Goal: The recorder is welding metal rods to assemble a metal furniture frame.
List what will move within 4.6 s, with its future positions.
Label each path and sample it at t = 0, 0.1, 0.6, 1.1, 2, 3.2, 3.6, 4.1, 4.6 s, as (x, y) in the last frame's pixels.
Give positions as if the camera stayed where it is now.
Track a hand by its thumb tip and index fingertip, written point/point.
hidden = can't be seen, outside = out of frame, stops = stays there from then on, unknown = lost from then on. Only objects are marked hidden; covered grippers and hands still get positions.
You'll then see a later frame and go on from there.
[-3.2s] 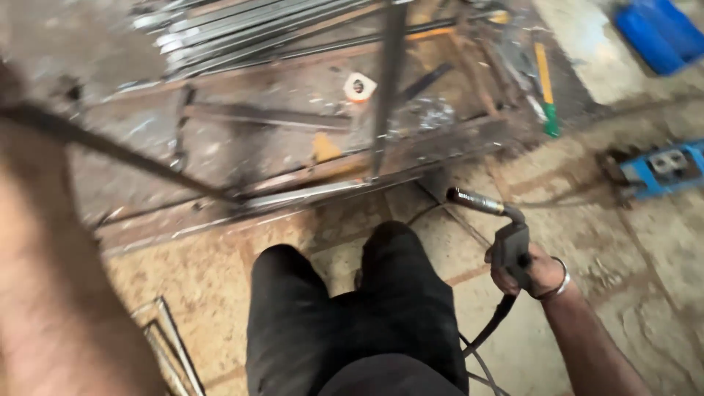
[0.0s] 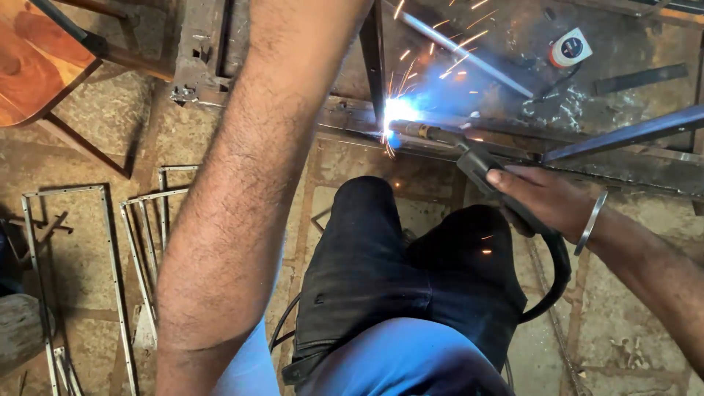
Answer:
welding torch: (473, 161) (473, 160) (479, 158) (467, 159) (523, 277) (584, 280) (577, 270) stops
rectangular metal frame: hidden hidden hidden hidden (588, 127) (632, 264) (632, 266) (624, 267) (623, 266)
right hand: (493, 173)/(499, 205) (495, 173)/(500, 204) (500, 173)/(500, 201) (483, 172)/(484, 198) (531, 307)/(518, 299) (587, 301)/(571, 320) (582, 290)/(569, 305) stops

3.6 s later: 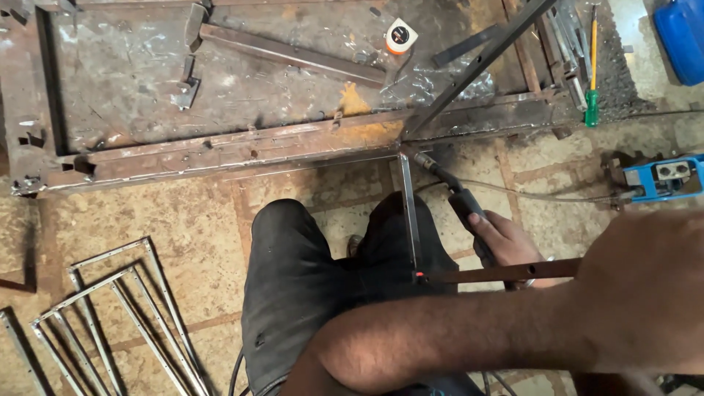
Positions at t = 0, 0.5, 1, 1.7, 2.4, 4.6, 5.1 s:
welding torch: (463, 202) (461, 204) (463, 204) (462, 201) (464, 200) (488, 215) (490, 220)
left hand: outside/(703, 280) outside/(693, 303) outside/(690, 301) outside/(684, 293) outside/(696, 241) unknown
right hand: (473, 216)/(473, 234) (470, 217)/(474, 237) (471, 217)/(473, 236) (470, 214)/(471, 233) (471, 212)/(470, 230) (490, 223)/(477, 234) (496, 230)/(482, 239)

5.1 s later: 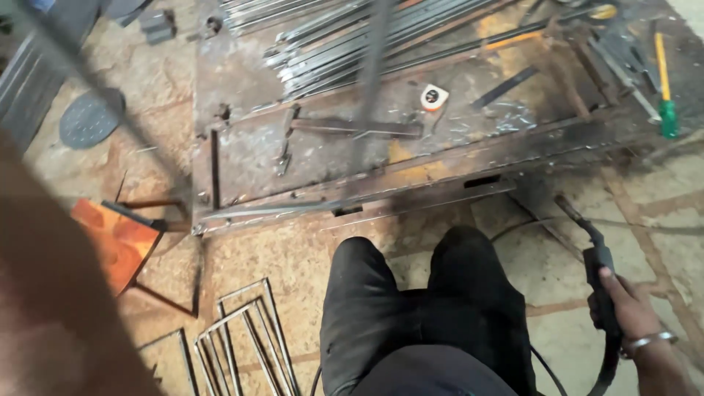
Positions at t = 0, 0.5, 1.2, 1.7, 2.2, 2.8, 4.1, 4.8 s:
welding torch: (597, 260) (589, 270) (591, 279) (570, 262) (542, 247) (540, 245) (530, 233) (530, 233)
rectangular metal frame: hidden (365, 53) (306, 75) (294, 111) (302, 92) (291, 101) (293, 102) (297, 100)
right hand: (606, 270)/(594, 285) (596, 281)/(586, 295) (593, 290)/(583, 307) (574, 271)/(567, 288) (550, 264)/(542, 276) (554, 265)/(541, 266) (548, 249)/(526, 251) (546, 249)/(525, 249)

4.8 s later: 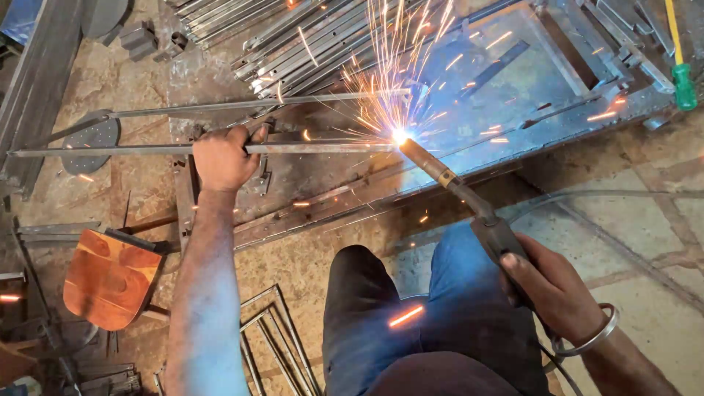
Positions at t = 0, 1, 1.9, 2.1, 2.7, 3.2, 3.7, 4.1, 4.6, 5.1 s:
welding torch: (494, 234) (491, 235) (493, 238) (492, 238) (491, 236) (506, 233) (555, 228) (571, 234) (577, 244) (555, 244)
rectangular metal frame: (233, 126) (229, 126) (229, 127) (228, 127) (229, 124) (228, 119) (219, 89) (234, 97) (267, 112) (270, 102)
left hand: (263, 131)/(240, 145) (261, 131)/(239, 144) (256, 143)/(237, 143) (254, 142)/(240, 139) (255, 131)/(239, 136) (255, 124)/(233, 133) (189, 52)/(170, 53) (275, 55)/(258, 51) (331, 71)/(322, 59) (329, 179)/(311, 155)
right hand: (508, 255)/(492, 252) (507, 257)/(490, 250) (508, 257)/(495, 255) (507, 259)/(494, 253) (505, 256)/(487, 246) (519, 251)/(502, 242) (564, 246)/(556, 261) (577, 253)/(567, 266) (583, 260)/(570, 273) (561, 260)/(554, 274)

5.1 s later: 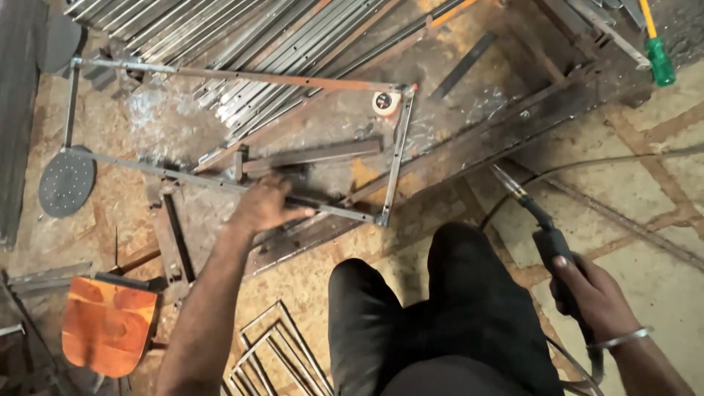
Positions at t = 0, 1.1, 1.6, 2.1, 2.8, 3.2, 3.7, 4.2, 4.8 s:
welding torch: (550, 243) (507, 260) (493, 260) (488, 255) (487, 254) (491, 256) (488, 258) stops
rectangular metal frame: (236, 132) (223, 121) stops
left hand: (311, 203)/(289, 179) (267, 146)/(256, 146) (263, 149)/(260, 144) (268, 145)/(262, 148) stops
right hand: (558, 260)/(553, 274) (517, 288)/(513, 275) (503, 285)/(498, 268) (499, 281)/(493, 271) (498, 281)/(491, 277) (502, 282)/(494, 267) (500, 284)/(491, 276) (500, 286)/(492, 270) (498, 285)/(489, 278)

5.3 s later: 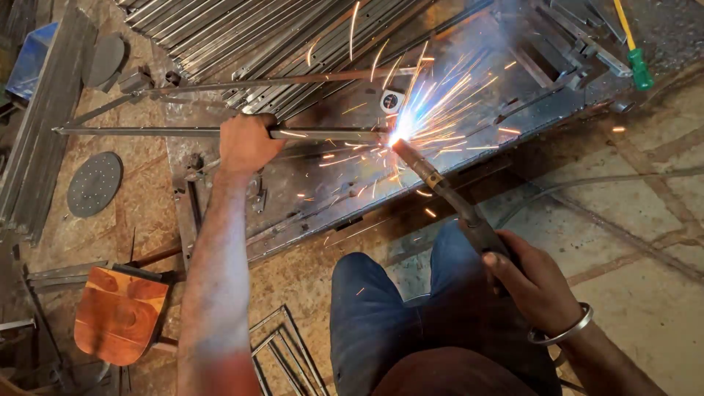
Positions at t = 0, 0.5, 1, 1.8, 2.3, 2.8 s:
welding torch: (477, 232) (482, 232) (481, 232) (497, 229) (533, 242) (526, 240)
rectangular metal frame: (246, 109) (246, 109) (249, 109) (250, 110) (260, 127) (263, 134)
left hand: (286, 131)/(279, 129) (291, 128)/(277, 136) (288, 134)/(279, 139) (294, 135)/(283, 137) (332, 185)/(309, 178) (217, 169)/(212, 181)
right hand: (488, 252)/(482, 247) (490, 251)/(485, 242) (489, 251)/(483, 241) (503, 249)/(493, 239) (537, 260)/(529, 261) (536, 259)/(534, 272)

